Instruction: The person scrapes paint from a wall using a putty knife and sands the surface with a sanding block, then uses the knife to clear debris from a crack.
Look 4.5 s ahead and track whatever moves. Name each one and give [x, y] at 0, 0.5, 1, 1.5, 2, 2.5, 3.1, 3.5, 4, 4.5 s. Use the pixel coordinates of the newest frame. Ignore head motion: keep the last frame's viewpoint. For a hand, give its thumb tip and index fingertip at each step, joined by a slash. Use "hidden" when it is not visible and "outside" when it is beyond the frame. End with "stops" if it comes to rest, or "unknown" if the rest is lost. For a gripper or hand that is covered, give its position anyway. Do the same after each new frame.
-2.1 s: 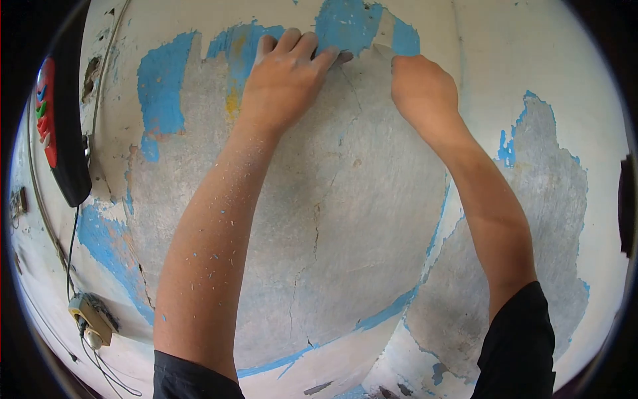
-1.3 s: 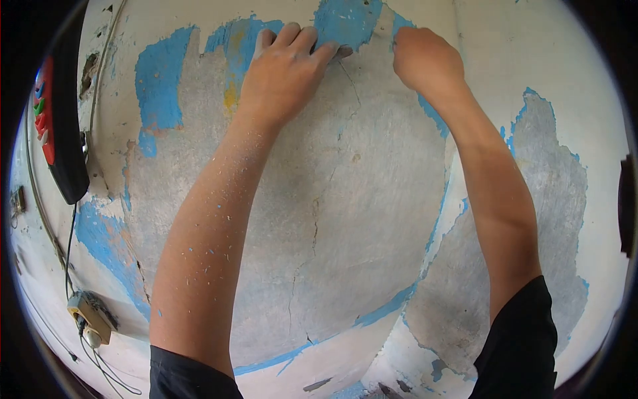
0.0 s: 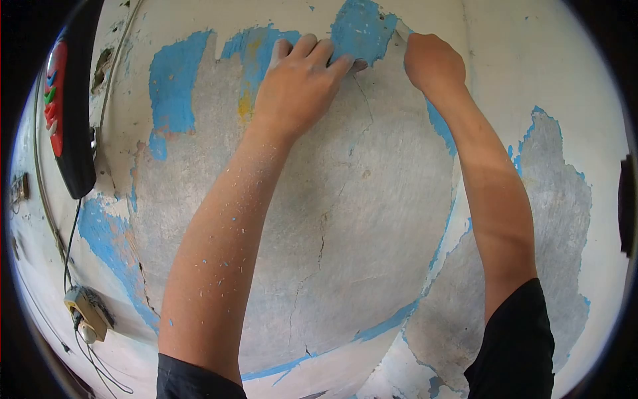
putty knife with teal handle: [403, 37] [406, 51] [403, 42] [403, 32] [406, 35] [408, 33] [406, 47] [410, 33] stops
right hand: [421, 56]/[417, 55] [426, 62]/[422, 64] [420, 60]/[417, 61] [424, 51]/[421, 52] [429, 52]/[426, 52] [428, 51]/[425, 51] [424, 56]/[421, 56] [429, 48]/[425, 48] stops

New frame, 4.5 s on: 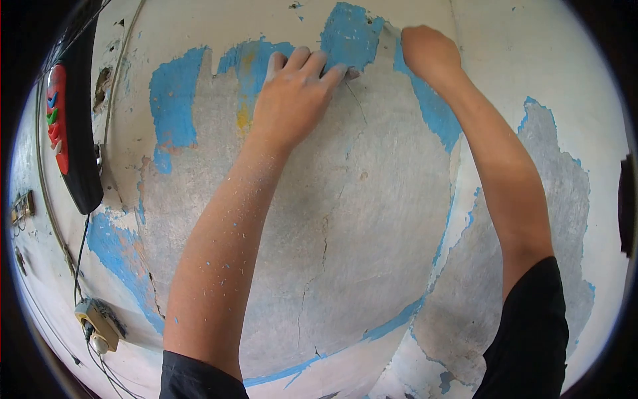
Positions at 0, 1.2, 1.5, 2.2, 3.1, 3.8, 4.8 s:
putty knife with teal handle: [397, 33] [398, 34] [399, 30] [393, 59] [389, 76] [385, 78] [387, 69]
right hand: [415, 48]/[413, 48] [411, 42]/[417, 41] [411, 38]/[416, 38] [412, 78]/[411, 80] [409, 93]/[407, 96] [406, 94]/[404, 94] [407, 84]/[405, 85]

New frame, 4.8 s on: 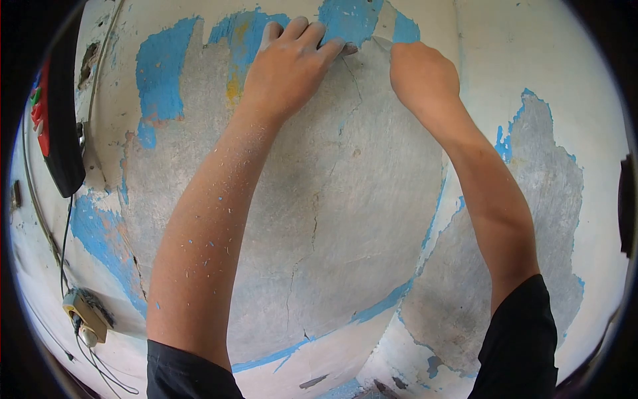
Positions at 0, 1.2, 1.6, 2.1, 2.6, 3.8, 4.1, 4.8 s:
putty knife with teal handle: [386, 46] [386, 35] [385, 40] [389, 25] [392, 24] [393, 16] stops
right hand: [406, 62]/[404, 63] [404, 53]/[403, 55] [401, 56]/[401, 58] [411, 45]/[409, 46] [413, 35]/[411, 35] [409, 23]/[411, 24] [407, 25]/[413, 25] [413, 25]/[410, 26]

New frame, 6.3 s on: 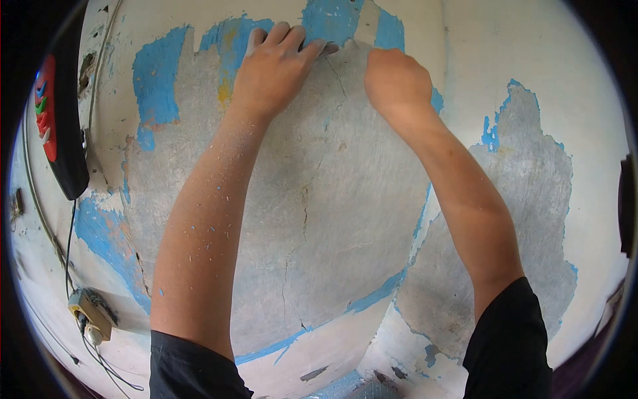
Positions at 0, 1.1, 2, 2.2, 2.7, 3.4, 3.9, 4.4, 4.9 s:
putty knife with teal handle: [365, 50] [360, 44] [361, 35] [362, 48] [362, 41] [364, 26] [365, 31] [369, 41] [367, 23]
right hand: [381, 68]/[380, 70] [377, 66]/[376, 68] [377, 60]/[377, 63] [377, 71]/[377, 73] [377, 67]/[376, 69] [379, 47]/[379, 49] [383, 47]/[382, 48] [387, 57]/[387, 57] [386, 43]/[384, 44]

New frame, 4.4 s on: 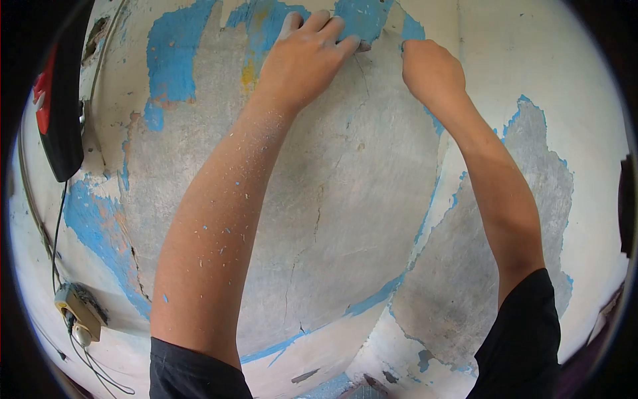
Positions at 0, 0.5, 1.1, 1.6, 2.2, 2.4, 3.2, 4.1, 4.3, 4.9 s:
putty knife with teal handle: [399, 43] [398, 26] [398, 30] [397, 30] [385, 138] [374, 222] [333, 354] [318, 340] [319, 337] [314, 341]
dark folded sandpaper block: [363, 46] [363, 45] [363, 45] [362, 45] [350, 44] [342, 74] [235, 357] [249, 367] [252, 363] [258, 360]
left hand: [336, 50]/[355, 39] [336, 50]/[354, 38] [336, 48]/[352, 38] [336, 47]/[353, 36] [337, 55]/[356, 38] [332, 84]/[352, 62] [245, 361]/[230, 361] [254, 367]/[241, 366] [257, 362]/[244, 362] [263, 359]/[253, 360]
right hand: [416, 61]/[415, 62] [415, 48]/[413, 48] [412, 53]/[410, 53] [406, 55]/[404, 56] [387, 168]/[392, 139] [377, 243]/[378, 217] [338, 365]/[336, 356] [328, 343]/[322, 338] [328, 339]/[322, 336] [323, 346]/[319, 342]

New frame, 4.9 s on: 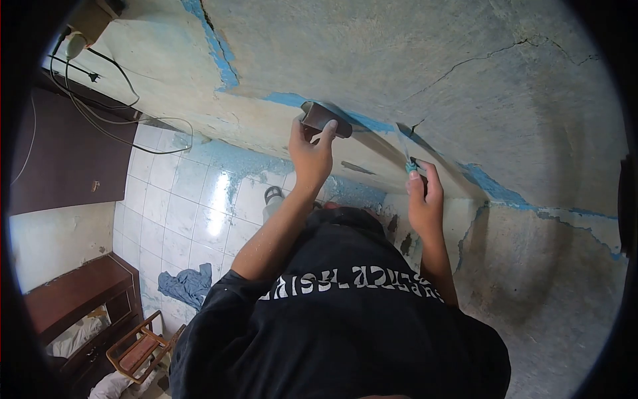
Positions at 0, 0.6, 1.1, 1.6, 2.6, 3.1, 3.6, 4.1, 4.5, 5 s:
putty knife with teal handle: [410, 159] [414, 158] [396, 153] [399, 154] [372, 145] [386, 150] [367, 144] [380, 150] [388, 155] [375, 150]
dark folded sandpaper block: [325, 120] [319, 117] [316, 113] [315, 114] [316, 115] [316, 112] [315, 112] [307, 112] [270, 102] [266, 100]
left hand: [333, 123]/[318, 115] [329, 122]/[313, 111] [323, 117]/[310, 111] [321, 116]/[308, 110] [323, 116]/[309, 112] [322, 114]/[309, 109] [322, 114]/[309, 110] [315, 116]/[301, 110] [275, 106]/[266, 106] [273, 105]/[262, 99]
right hand: [412, 175]/[412, 164] [418, 172]/[416, 163] [403, 167]/[403, 158] [402, 169]/[402, 160] [378, 159]/[381, 145] [388, 163]/[389, 152] [373, 157]/[376, 145] [385, 163]/[386, 153] [389, 168]/[391, 159] [378, 164]/[382, 154]

